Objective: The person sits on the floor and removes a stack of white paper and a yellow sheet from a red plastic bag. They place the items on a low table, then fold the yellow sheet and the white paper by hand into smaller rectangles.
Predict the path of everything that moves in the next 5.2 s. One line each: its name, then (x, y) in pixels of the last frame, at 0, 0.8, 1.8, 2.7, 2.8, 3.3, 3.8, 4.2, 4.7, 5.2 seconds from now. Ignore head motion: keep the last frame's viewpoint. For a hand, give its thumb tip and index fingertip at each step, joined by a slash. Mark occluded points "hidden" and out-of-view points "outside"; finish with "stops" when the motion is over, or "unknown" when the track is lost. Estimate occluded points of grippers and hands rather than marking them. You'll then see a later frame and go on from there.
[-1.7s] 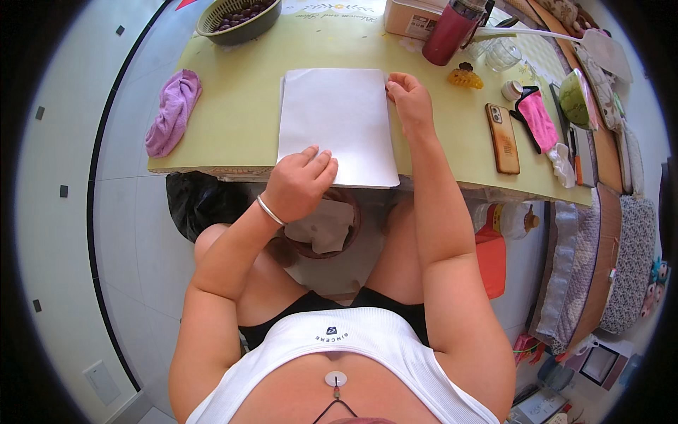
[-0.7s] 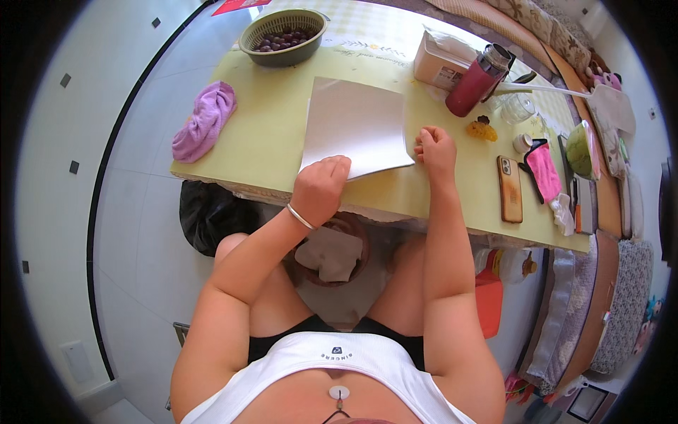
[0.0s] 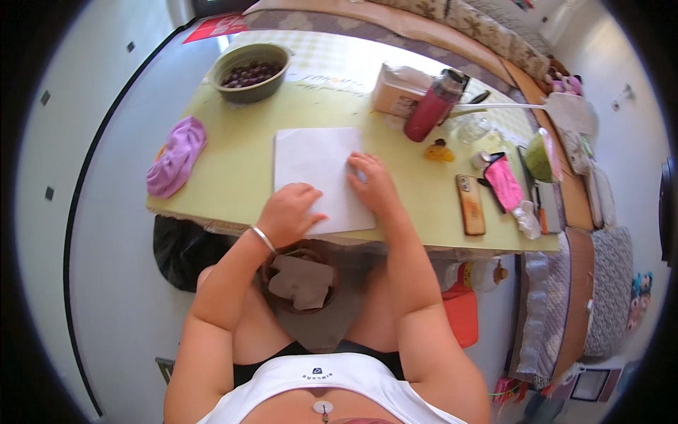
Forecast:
white remote control: hidden (461, 84) (461, 84) (465, 67) (476, 48) (332, 131) (321, 132) stops
left hand: (325, 218)/(316, 196) (298, 193)/(299, 174) (296, 196)/(297, 177) (300, 197)/(299, 176) (299, 197)/(299, 177) (302, 196)/(299, 176) (302, 194)/(299, 176) (292, 209)/(295, 201) (285, 215)/(296, 204) (290, 198)/(288, 198)
right hand: (353, 176)/(352, 161) (362, 168)/(360, 162) (482, 92)/(477, 87) (480, 52)/(480, 53) (493, 37)/(494, 39) (364, 125)/(363, 127) (359, 165)/(358, 152) (360, 232)/(355, 199) (375, 216)/(367, 208) (381, 199)/(376, 194)

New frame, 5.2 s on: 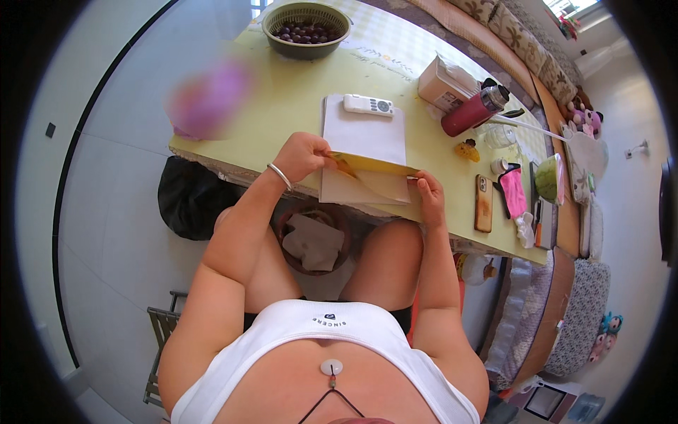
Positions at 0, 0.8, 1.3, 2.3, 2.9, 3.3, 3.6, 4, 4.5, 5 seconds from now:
gold foil sheet with white back: (367, 159) (364, 141) (363, 142) (364, 141) (365, 141) (364, 142) (368, 141) (366, 142) (368, 147) (365, 155)
left hand: (329, 161)/(327, 161) (329, 142)/(323, 122) (328, 146)/(328, 136) (360, 190)/(364, 152) (358, 194)/(361, 151) (337, 185)/(333, 145) (335, 135)/(336, 112) (331, 128)/(327, 123) (332, 135)/(331, 138) (331, 151)/(323, 150)
right hand: (413, 179)/(408, 174) (400, 153)/(405, 161) (400, 154)/(405, 161) (400, 153)/(406, 161) (355, 182)/(369, 150) (374, 184)/(392, 156) (396, 156)/(401, 144) (400, 147)/(403, 137) (408, 144)/(405, 146) (401, 160)/(402, 165)

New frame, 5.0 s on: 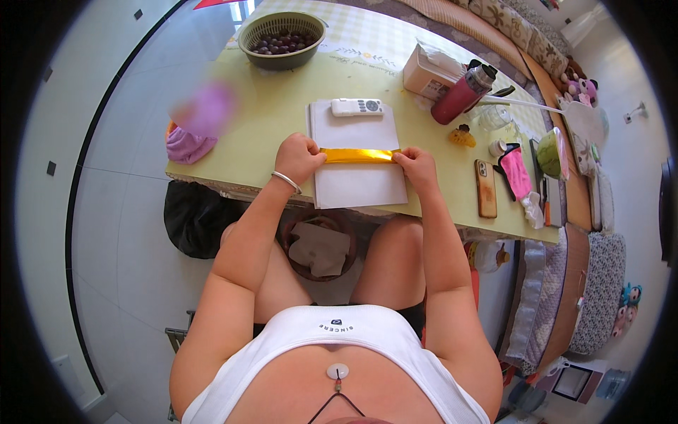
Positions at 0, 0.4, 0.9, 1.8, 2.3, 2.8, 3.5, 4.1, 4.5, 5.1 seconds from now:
gold foil sheet with white back: (358, 156) (359, 156) (364, 156) (366, 155) (370, 157) (370, 151) (351, 124) (352, 145) (361, 195) (360, 166)
left hand: (322, 157)/(314, 156) (322, 156)/(323, 149) (333, 160)/(352, 157) (345, 163)/(345, 157) (350, 162)/(346, 160) (353, 155)/(350, 158) (328, 130)/(334, 123) (321, 140)/(328, 132) (343, 166)/(356, 164) (358, 218)/(361, 199)
right hand: (396, 155)/(398, 160) (394, 156)/(398, 159) (354, 176)/(358, 148) (388, 169)/(388, 149) (391, 158)/(391, 157) (388, 158)/(387, 147) (388, 145)/(392, 128) (377, 154)/(382, 117) (393, 185)/(383, 168) (389, 196)/(384, 180)

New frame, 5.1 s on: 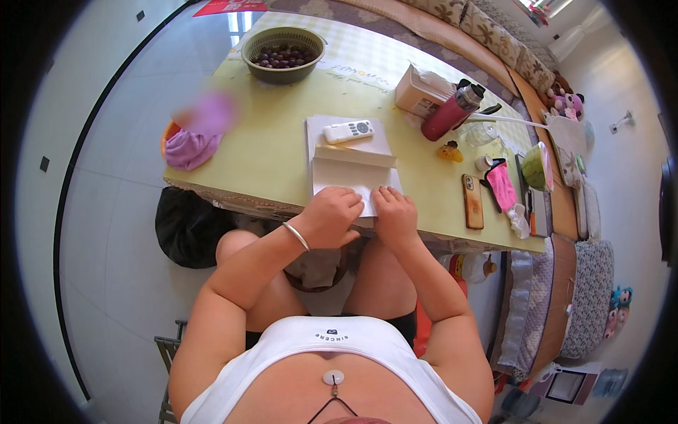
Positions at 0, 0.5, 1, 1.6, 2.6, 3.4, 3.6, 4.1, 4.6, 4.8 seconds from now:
left hand: (353, 229)/(355, 210) (334, 208)/(327, 190) (333, 196)/(326, 187) (320, 193)/(324, 191) (347, 189)/(347, 166) (359, 223)/(357, 183) (356, 224)/(355, 183) (348, 226)/(355, 183) (344, 216)/(345, 176) (330, 204)/(328, 168)
right hand: (381, 208)/(377, 193) (378, 217)/(370, 205) (377, 210)/(377, 203) (376, 224)/(366, 205) (383, 189)/(393, 194) (389, 186)/(395, 192) (386, 185)/(392, 190) (360, 191)/(367, 167) (358, 205)/(372, 171) (359, 202)/(372, 172)

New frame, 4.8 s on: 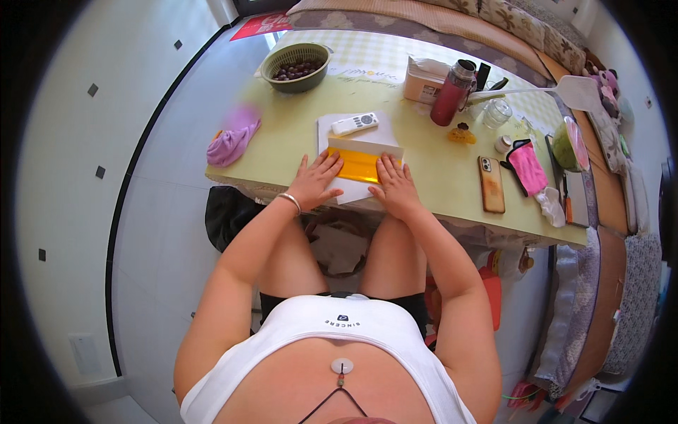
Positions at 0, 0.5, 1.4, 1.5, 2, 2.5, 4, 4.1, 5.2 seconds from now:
gold foil sheet with white back: (361, 163) (357, 158) (356, 163) (357, 164) (354, 162) (354, 163) (352, 173) stops
left hand: (342, 191)/(339, 159) (351, 183)/(351, 177) (362, 182)/(353, 183) (363, 182)/(353, 184) (362, 180)/(354, 183) (341, 181)/(341, 177) (332, 197)/(335, 191) (332, 197)/(334, 191) (336, 174)/(336, 164)
right hand: (369, 188)/(382, 160) (378, 196)/(381, 174) (380, 176)/(387, 170) (380, 177)/(387, 169) (361, 202)/(367, 172) (359, 211)/(361, 176) (368, 185)/(368, 181) (368, 185)/(367, 181) (358, 187)/(365, 187)

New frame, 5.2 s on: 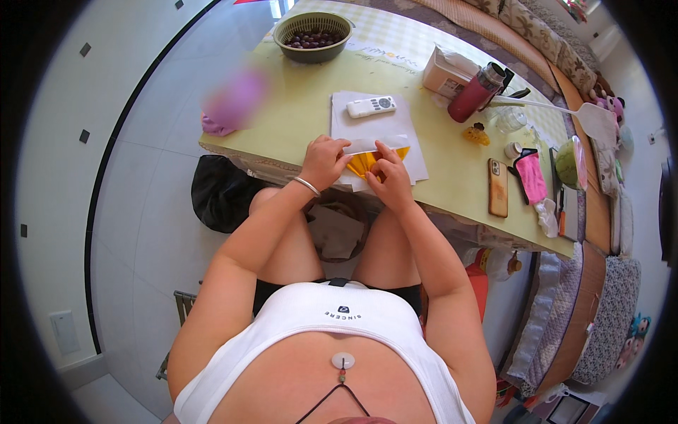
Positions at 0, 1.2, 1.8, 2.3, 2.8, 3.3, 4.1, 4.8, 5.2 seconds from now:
gold foil sheet with white back: (366, 158) (364, 161) (375, 162) (376, 168) (372, 170) (370, 171) (362, 158) (357, 158) (361, 164)
left hand: (347, 157)/(348, 146) (345, 181)/(357, 165) (359, 164)/(357, 152) (362, 164)/(363, 153) (334, 181)/(341, 161) (334, 171)/(334, 168) (323, 161)/(323, 159) (320, 165)/(316, 153) (323, 168)/(323, 163)
right hand: (369, 173)/(376, 174) (368, 171)/(366, 156) (397, 152)/(390, 130) (387, 163)/(375, 143) (397, 178)/(393, 154) (405, 180)/(404, 172) (397, 167)/(399, 162) (394, 169)/(395, 161) (397, 173)/(394, 171)

